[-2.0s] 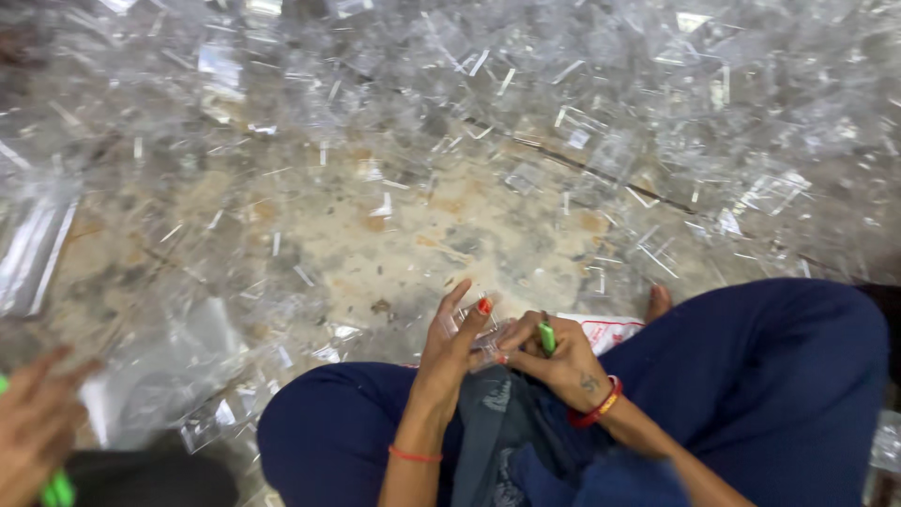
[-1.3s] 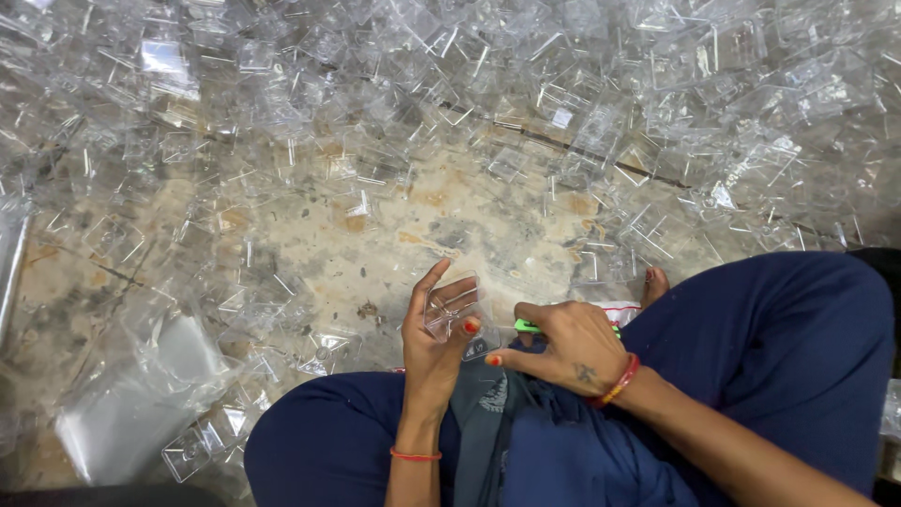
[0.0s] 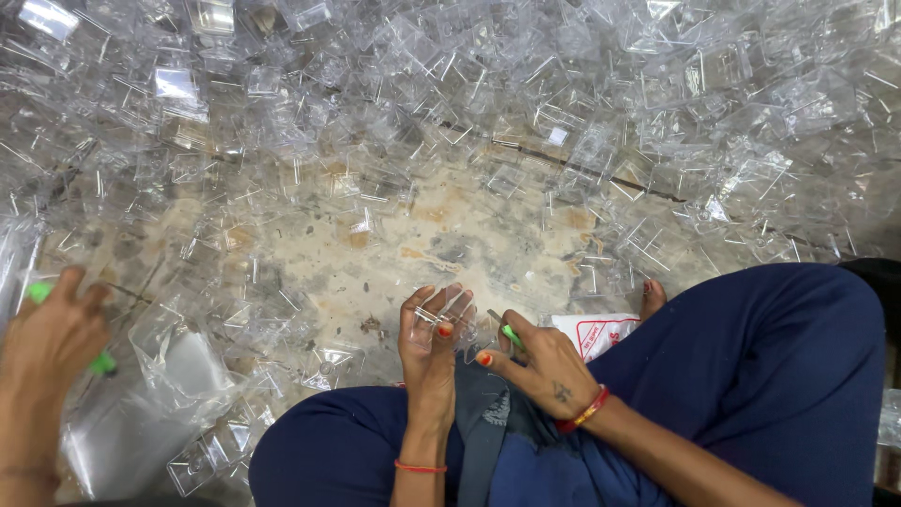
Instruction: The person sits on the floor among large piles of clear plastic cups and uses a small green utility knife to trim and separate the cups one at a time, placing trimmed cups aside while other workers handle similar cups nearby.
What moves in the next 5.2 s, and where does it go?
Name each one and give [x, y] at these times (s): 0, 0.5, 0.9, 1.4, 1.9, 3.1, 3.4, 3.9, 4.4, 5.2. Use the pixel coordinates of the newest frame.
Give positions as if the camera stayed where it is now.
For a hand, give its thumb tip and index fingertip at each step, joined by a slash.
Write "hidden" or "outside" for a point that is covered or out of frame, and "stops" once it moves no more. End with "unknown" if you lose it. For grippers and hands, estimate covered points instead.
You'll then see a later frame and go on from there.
small green utility knife: [511, 334] [507, 334] [516, 322] [610, 255] [572, 287] [516, 336] [514, 338] [506, 350] [528, 333] [522, 347]
clear plastic cup: [443, 314] [454, 318] [465, 284] stops
clear plastic cup: hidden hidden hidden [591, 259] [527, 329] [462, 340] [469, 339] [469, 345] [459, 337] [455, 334]
left hand: [450, 322]/[434, 287] [489, 326]/[441, 284] [495, 296]/[454, 258] [475, 317]/[397, 276] [542, 355]/[520, 313] [415, 321]/[461, 304] [426, 320]/[475, 307] [430, 327]/[464, 306] [428, 326]/[433, 301] [443, 317]/[439, 302]
right hand: [482, 362]/[510, 344] [508, 321]/[514, 352] [492, 329]/[501, 330] [583, 268]/[616, 244] [559, 303]/[548, 291] [492, 378]/[512, 334] [486, 378]/[522, 337] [487, 374]/[489, 329] [493, 376]/[505, 330] [482, 368]/[482, 343]

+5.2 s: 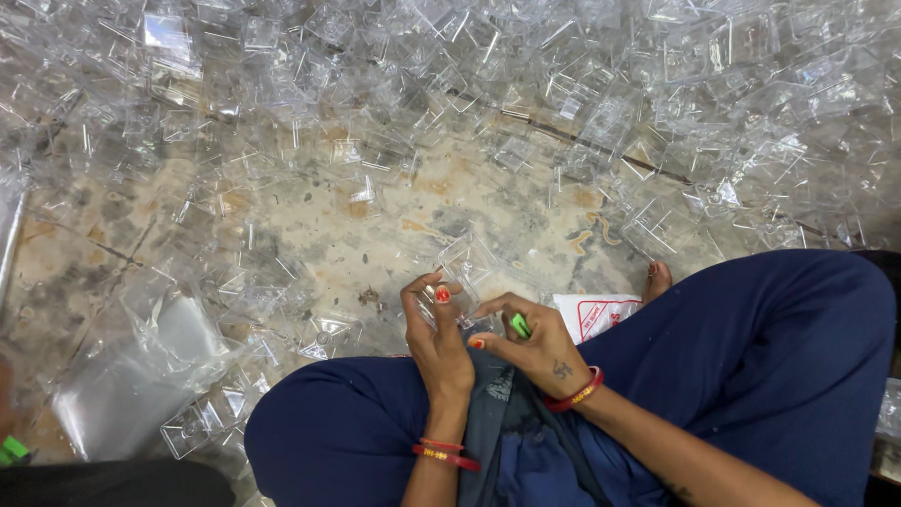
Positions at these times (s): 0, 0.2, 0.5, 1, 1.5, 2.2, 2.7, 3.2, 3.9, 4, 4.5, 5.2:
small green utility knife: [520, 325] [521, 325] [521, 324] [520, 325] [518, 328] [523, 317] [505, 332] [508, 323] [528, 318] [533, 304] [530, 300] [514, 304]
clear plastic cup: [453, 310] [456, 310] [455, 310] [452, 311] [449, 308] [446, 307] [445, 313] [448, 309] [458, 297] [458, 295] [468, 290] [461, 298]
left hand: [443, 292]/[438, 277] [444, 294]/[440, 278] [445, 293]/[440, 278] [442, 295]/[437, 279] [442, 294]/[436, 278] [441, 313]/[426, 273] [435, 311]/[423, 275] [439, 313]/[425, 272] [454, 315]/[436, 262] [427, 311]/[436, 256] [498, 302]/[435, 254] [431, 294]/[434, 256]
right hand: [479, 344]/[479, 320] [481, 344]/[481, 325] [478, 343]/[478, 328] [474, 342]/[475, 328] [474, 341]/[470, 322] [478, 341]/[503, 325] [474, 335]/[513, 349] [477, 344]/[511, 338] [499, 349]/[536, 338] [508, 307]/[503, 336] [507, 295]/[509, 310] [496, 303]/[495, 326]

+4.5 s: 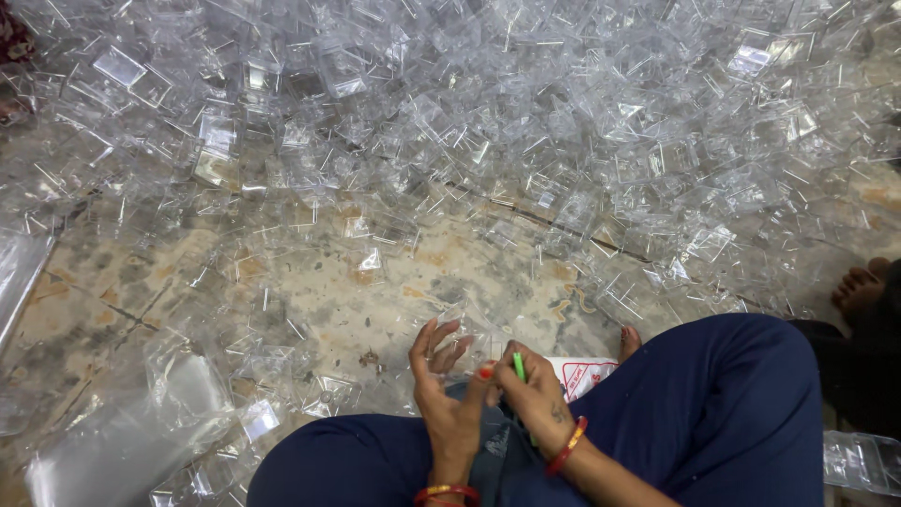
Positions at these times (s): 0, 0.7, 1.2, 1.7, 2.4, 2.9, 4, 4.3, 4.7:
small green utility knife: [518, 366] [502, 370] [509, 374] [503, 381] [507, 372] [502, 387] [484, 377] stops
clear plastic cup: [462, 352] [454, 361] [450, 359] [454, 361] [456, 358] [453, 359] [429, 358] stops
left hand: [491, 363]/[431, 319] [427, 355]/[428, 322] [430, 350]/[432, 317] [445, 347]/[433, 317] [449, 351]/[437, 316] [448, 349]/[436, 317] [399, 353]/[409, 322] [391, 355]/[405, 325] [389, 359]/[404, 325]
right hand: [496, 361]/[498, 376] [486, 369]/[485, 393] [475, 407]/[514, 385] [475, 405]/[519, 398] [478, 401]/[520, 386] [473, 398]/[514, 397] [454, 393]/[488, 391] [454, 390]/[479, 388] [453, 395]/[480, 398]

